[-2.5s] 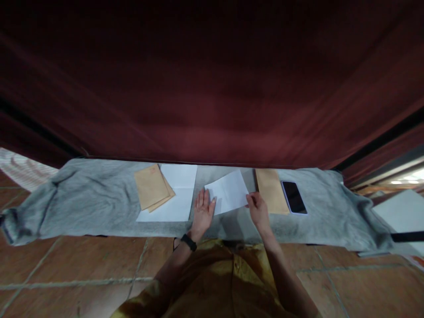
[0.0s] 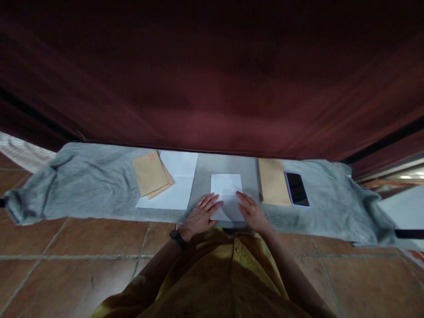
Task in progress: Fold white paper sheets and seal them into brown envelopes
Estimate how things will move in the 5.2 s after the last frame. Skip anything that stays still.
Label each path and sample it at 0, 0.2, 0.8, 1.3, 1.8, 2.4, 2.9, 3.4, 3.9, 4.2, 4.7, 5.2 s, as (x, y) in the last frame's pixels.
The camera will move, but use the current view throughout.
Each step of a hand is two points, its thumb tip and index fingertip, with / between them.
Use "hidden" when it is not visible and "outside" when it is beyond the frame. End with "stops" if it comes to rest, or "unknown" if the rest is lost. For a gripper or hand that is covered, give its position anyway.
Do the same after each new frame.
left hand: (215, 220)/(223, 205) (216, 221)/(225, 208) (214, 222)/(223, 207) (231, 199)/(232, 187) (219, 198)/(215, 185) (221, 223)/(225, 210) (216, 218)/(224, 212) (215, 198)/(212, 186) (216, 193)/(214, 180) (216, 194)/(218, 184) (222, 197)/(223, 187) (231, 202)/(228, 188)
right hand: (241, 207)/(234, 195) (225, 201)/(223, 190) (236, 193)/(237, 182) (235, 206)/(236, 194) (238, 219)/(238, 204) (249, 213)/(240, 201) (251, 213)/(240, 203) (244, 202)/(240, 202) (245, 200)/(245, 192) (237, 200)/(236, 190) (230, 203)/(232, 191) (239, 187)/(237, 183)

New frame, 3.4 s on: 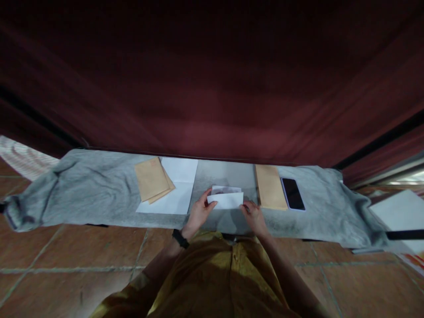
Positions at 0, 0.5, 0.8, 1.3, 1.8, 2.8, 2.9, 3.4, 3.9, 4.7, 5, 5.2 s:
left hand: (214, 202)/(211, 191) (215, 198)/(214, 185) (215, 199)/(218, 188) (221, 201)/(222, 192) (230, 206)/(226, 193) (219, 202)/(217, 191) (221, 200)/(220, 190) (222, 199)/(222, 192) (231, 215)/(232, 201) (241, 219)/(245, 207) (245, 215)/(246, 203) (244, 211)/(245, 198)
right hand: (242, 206)/(239, 206) (243, 204)/(243, 197) (235, 204)/(234, 194) (229, 207)/(230, 196) (237, 192)/(236, 188) (231, 209)/(233, 197) (230, 209)/(233, 197) (233, 209)/(234, 198) (235, 218)/(235, 204) (241, 231)/(238, 217) stops

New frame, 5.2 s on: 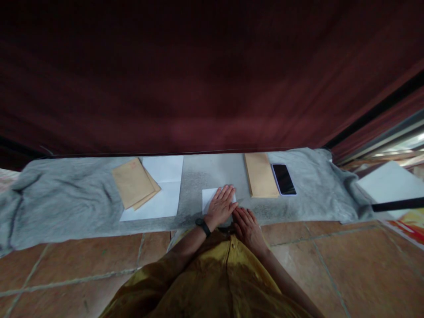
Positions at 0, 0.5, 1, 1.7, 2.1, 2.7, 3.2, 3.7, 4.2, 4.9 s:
folded white paper sheet: (219, 200) (219, 201) (218, 200) (218, 201) (218, 200) (219, 201) (219, 199) (224, 184) (223, 201) (222, 203)
left hand: (236, 204)/(235, 191) (216, 205)/(212, 191) (235, 227)/(235, 209) (234, 228)/(235, 212) (220, 223)/(217, 205) (222, 222)/(223, 206) (206, 216)/(215, 205) (203, 195)/(191, 183) (211, 209)/(208, 193) (203, 206)/(206, 191)
right hand: (237, 225)/(233, 211) (237, 224)/(232, 212) (238, 207)/(231, 200) (231, 202)/(225, 193) (227, 212)/(224, 199) (231, 223)/(230, 208) (231, 220)/(227, 207) (231, 197)/(227, 195) (237, 202)/(240, 200) (240, 211)/(240, 206)

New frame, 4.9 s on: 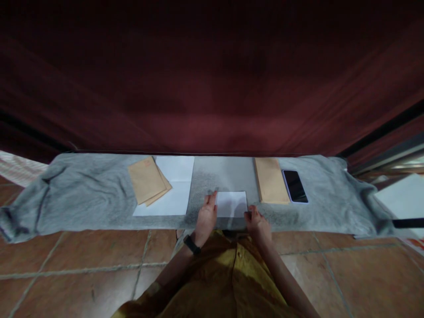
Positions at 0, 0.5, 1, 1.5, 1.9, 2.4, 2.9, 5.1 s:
folded white paper sheet: (231, 205) (230, 204) (229, 204) (230, 205) (229, 205) (229, 203) (226, 209) (225, 191)
brown envelope: (146, 180) (146, 180) (146, 180) (146, 180) (146, 180) (146, 180) (146, 180) (136, 184)
left hand: (212, 207)/(216, 192) (227, 213)/(226, 198) (223, 219)/(225, 204) (223, 227)/(219, 210) (217, 221)/(221, 210) (215, 214)/(219, 211) (211, 197)/(214, 196) (128, 195)/(128, 197)
right hand: (249, 214)/(249, 209) (233, 217)/(234, 203) (230, 214)/(230, 200) (233, 218)/(236, 203) (235, 218)/(237, 204) (242, 214)/(235, 209) (238, 201)/(237, 196) (222, 206)/(220, 197)

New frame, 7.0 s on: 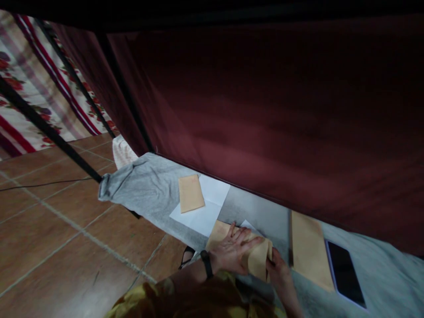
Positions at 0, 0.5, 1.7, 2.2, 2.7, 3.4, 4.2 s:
folded white paper sheet: (248, 227) (248, 227) (248, 227) (248, 227) (255, 244) (272, 245) (269, 251)
brown envelope: (238, 249) (239, 247) (251, 258) (247, 250) (228, 232) (228, 231) (231, 233)
left hand: (249, 278)/(260, 239) (249, 273)/(261, 240) (241, 271)/(258, 246) (242, 262)/(257, 238) (221, 243)/(229, 217) (221, 244)/(231, 217) (226, 247)/(237, 218)
right hand: (266, 257)/(264, 251) (268, 256)/(263, 251) (274, 287)/(268, 273) (277, 264)/(272, 259) (268, 248)/(271, 244) (300, 251)/(297, 252) (287, 247)/(284, 247)

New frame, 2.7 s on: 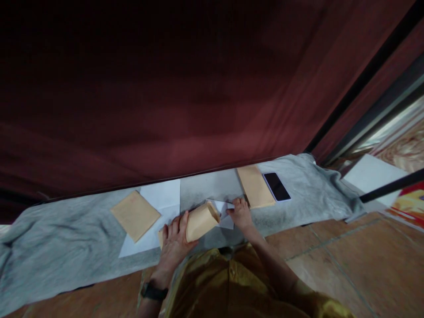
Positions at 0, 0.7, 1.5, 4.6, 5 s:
folded white paper sheet: (224, 214) (232, 206) (233, 211) hidden hidden
brown envelope: (191, 225) (192, 224) (196, 223) (216, 203) (215, 199)
left hand: (192, 238)/(186, 213) (193, 239)/(188, 211) (198, 237)/(194, 208) (226, 221)/(223, 221) (215, 220)/(212, 213)
right hand: (230, 211)/(231, 206) (245, 199)/(245, 200) (239, 201)/(238, 202) (234, 213)/(233, 211) (234, 216)/(234, 217)

